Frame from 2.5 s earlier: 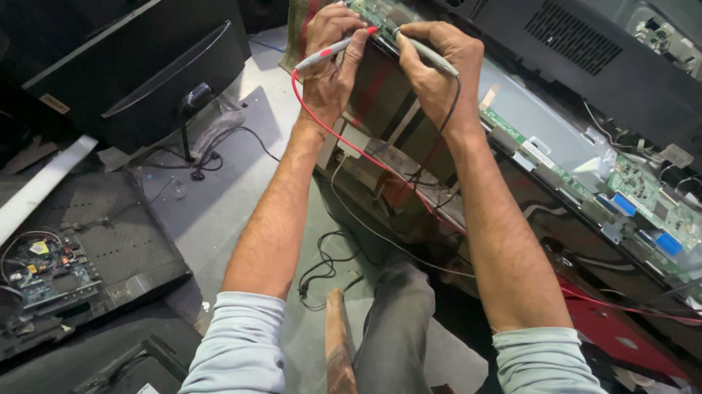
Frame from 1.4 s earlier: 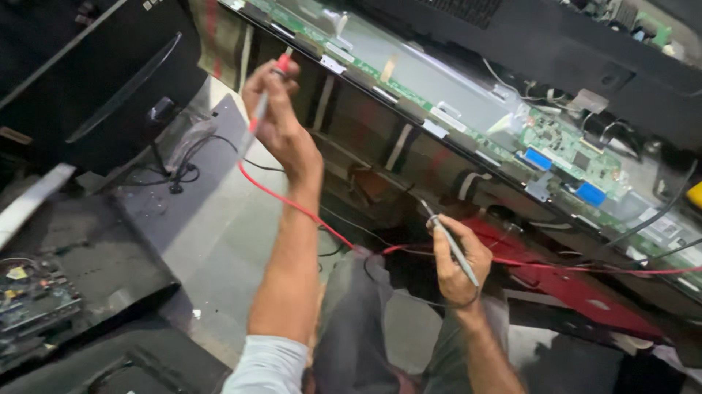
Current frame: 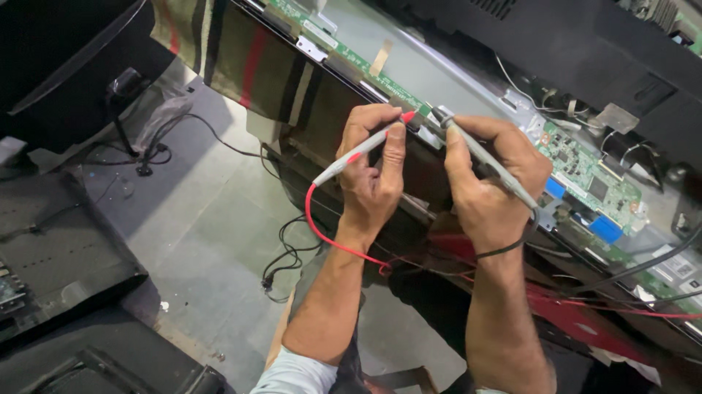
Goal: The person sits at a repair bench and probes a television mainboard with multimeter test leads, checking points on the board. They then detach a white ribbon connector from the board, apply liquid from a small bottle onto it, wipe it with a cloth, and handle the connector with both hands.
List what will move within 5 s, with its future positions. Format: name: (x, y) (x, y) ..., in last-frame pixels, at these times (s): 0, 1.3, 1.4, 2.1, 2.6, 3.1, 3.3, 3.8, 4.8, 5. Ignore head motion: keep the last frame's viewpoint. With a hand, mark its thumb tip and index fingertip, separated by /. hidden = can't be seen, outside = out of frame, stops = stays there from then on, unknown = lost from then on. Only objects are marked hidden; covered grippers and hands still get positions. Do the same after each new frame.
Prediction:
grey multimeter probe with red tip and red lead: (360, 151) (369, 154) (369, 154) (366, 147) (355, 123) (360, 114) (358, 112) (356, 110) (345, 112) (343, 112)
grey multimeter probe with black lead: (489, 162) (493, 158) (493, 159) (480, 149) (462, 126) (465, 115) (464, 116) (463, 114) (454, 116) (455, 118)
left hand: (400, 126)/(396, 114) (406, 128)/(400, 112) (407, 128)/(401, 112) (402, 122)/(399, 108) (388, 104)/(389, 92) (390, 99)/(391, 89) (390, 96)/(391, 86) (388, 94)/(389, 86) (380, 95)/(383, 86) (380, 95)/(382, 88)
right hand: (454, 134)/(462, 121) (452, 130)/(459, 119) (450, 132)/(457, 121) (445, 124)/(452, 113) (433, 108)/(438, 99) (438, 98)/(442, 94) (437, 97)/(440, 95) (435, 96)/(436, 94) (429, 101)/(433, 95) (429, 102)/(434, 97)

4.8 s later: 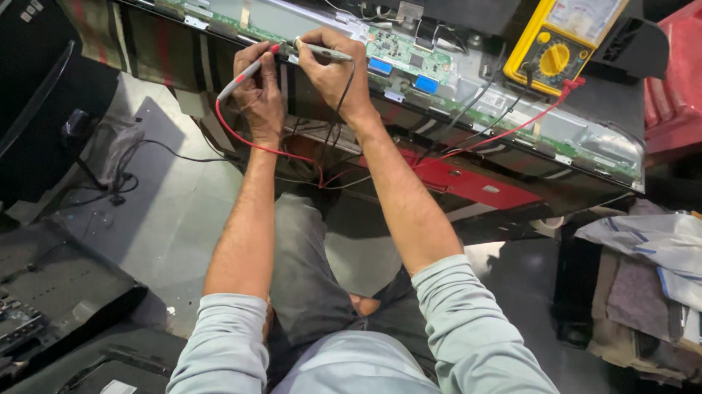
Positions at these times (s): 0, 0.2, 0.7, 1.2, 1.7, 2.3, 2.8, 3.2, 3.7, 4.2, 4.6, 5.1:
grey multimeter probe with red tip and red lead: (246, 73) (245, 74) (246, 74) (251, 72) (250, 70) (260, 133) (284, 137) (257, 124) (281, 129) (310, 137) (318, 145) (336, 150)
grey multimeter probe with black lead: (325, 51) (325, 52) (325, 51) (330, 49) (334, 50) (356, 183) (381, 224) (380, 238) (402, 222) (381, 224) stops
left hand: (267, 52)/(268, 46) (268, 53)/(268, 47) (268, 54)/(269, 47) (271, 52)/(271, 45) (272, 52)/(272, 45) (280, 116)/(282, 108) (305, 121)/(309, 114) (268, 103)/(281, 96) (302, 103)/(301, 92) (330, 109)/(323, 94) (336, 110)/(335, 107) (354, 109)/(354, 106)
right hand: (300, 44)/(303, 40) (300, 45)/(304, 40) (301, 45)/(304, 40) (304, 41)/(308, 40) (304, 41)/(309, 39) (340, 172)/(342, 165) (367, 215)/(366, 208) (366, 230)/(367, 222) (387, 210)/(388, 202) (368, 216)/(369, 208) stops

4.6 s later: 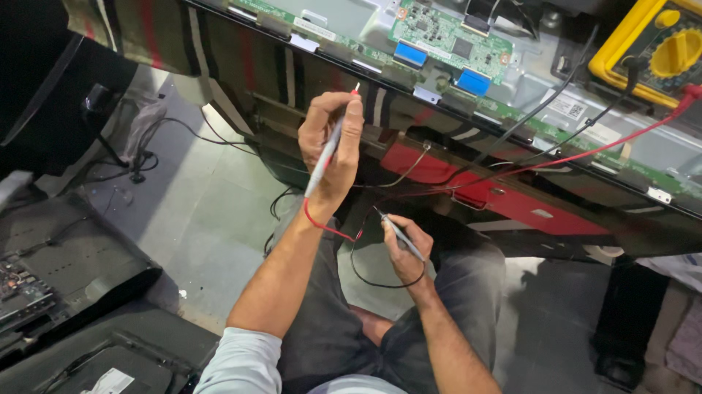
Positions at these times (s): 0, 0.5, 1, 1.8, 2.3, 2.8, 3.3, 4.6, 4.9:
grey multimeter probe with red tip and red lead: (330, 148) (351, 157) (381, 127) (419, 125) (421, 141) (421, 137) (417, 136) (393, 137) (399, 124)
grey multimeter probe with black lead: (401, 235) (402, 237) (397, 238) (392, 237) (390, 237) (390, 238) (389, 237) (480, 193) (481, 154)
left hand: (355, 105)/(354, 101) (376, 106)/(376, 103) (388, 84)/(395, 71) (400, 86)/(395, 91) (415, 105)/(418, 88) (420, 100)/(426, 85) (419, 100)/(426, 84) (389, 108)/(399, 75) (385, 104)/(401, 66)
right hand: (386, 225)/(389, 216) (385, 226)/(388, 219) (380, 225)/(383, 219) (375, 224)/(375, 220) (373, 227)/(375, 223) (374, 227)/(376, 225) (373, 228)/(374, 224) (465, 175)/(475, 162) (459, 131)/(462, 121)

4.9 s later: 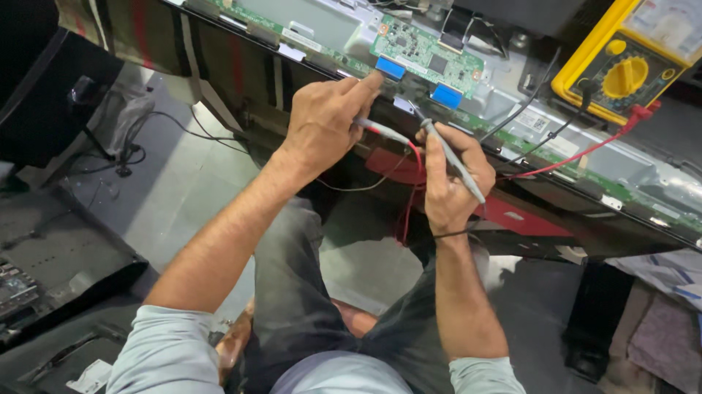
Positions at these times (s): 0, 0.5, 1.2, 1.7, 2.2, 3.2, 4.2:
grey multimeter probe with red tip and red lead: (378, 129) (382, 124) (346, 89) (342, 82) (341, 79) (341, 77) (350, 90)
grey multimeter probe with black lead: (454, 160) (456, 173) (428, 131) (427, 131) (424, 124) stops
left hand: (366, 109)/(381, 75) (360, 107)/(376, 83) (369, 99)/(379, 65) (368, 95)/(380, 68) stops
right hand: (434, 137)/(437, 128) (443, 144)/(442, 132) (394, 128)/(422, 80) (397, 115)/(413, 79) (390, 109)/(412, 75) stops

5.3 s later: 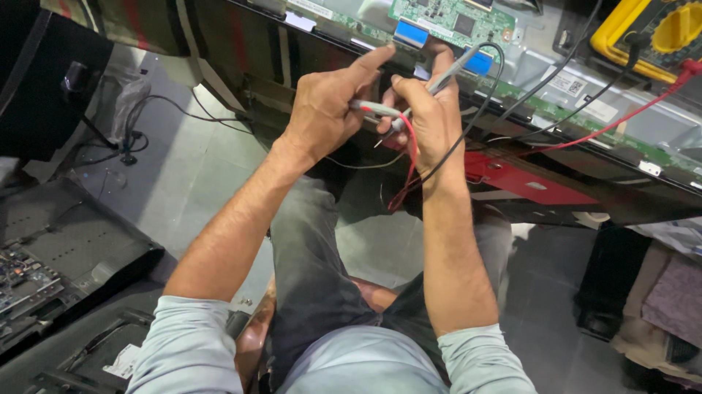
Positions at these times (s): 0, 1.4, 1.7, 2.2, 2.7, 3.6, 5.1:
grey multimeter probe with red tip and red lead: (373, 108) (377, 134) (378, 168) (382, 168) (409, 123) (420, 99) (405, 97)
grey multimeter probe with black lead: (439, 83) (450, 122) (462, 170) (494, 188) (525, 216) (498, 191) (506, 125)
white ribbon connector with blue tab: (477, 62) (477, 62) (477, 62) (477, 62) (477, 62) (472, 62) (459, 81)
left hand: (365, 96)/(388, 43) (362, 111)/(393, 53) (381, 139)/(396, 96) (405, 134)/(408, 123) (415, 82)/(425, 56) (450, 83)/(450, 48) (432, 98)/(444, 87)
right hand: (399, 80)/(412, 44) (410, 105)/(438, 55) (433, 146)/(432, 134) (459, 161)/(458, 159) (489, 192)/(487, 190) (457, 166)/(455, 164) (464, 101)/(463, 104)

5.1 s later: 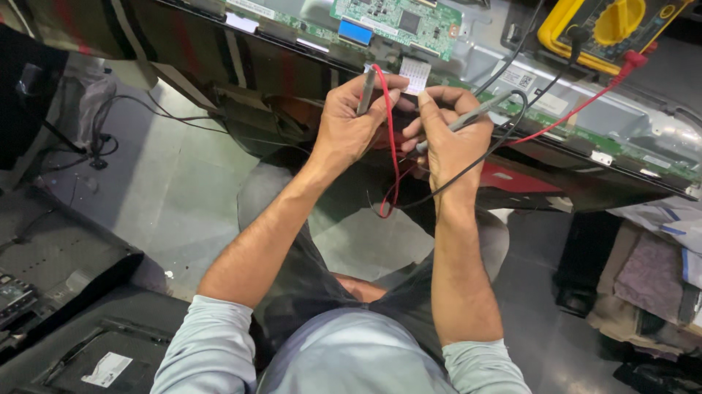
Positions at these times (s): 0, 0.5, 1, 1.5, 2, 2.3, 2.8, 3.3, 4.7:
grey multimeter probe with black lead: (466, 118) (465, 120) (467, 122) (457, 143) (447, 128) (440, 129) (450, 128) (449, 141) (457, 132)
left hand: (393, 92)/(405, 81) (393, 94)/(404, 82) (395, 93)/(406, 80) (394, 93)/(405, 80) (390, 97)/(402, 84) (390, 101)/(403, 87) (392, 86)/(392, 107) (399, 93)/(406, 104) (396, 97)/(403, 102)
right hand: (424, 95)/(424, 98) (423, 96)/(424, 98) (425, 96)/(425, 95) (429, 110)/(418, 111) (433, 89)/(410, 102) (424, 89)/(408, 104) (431, 89)/(416, 106) (426, 106)/(411, 107) (429, 91)/(414, 110)

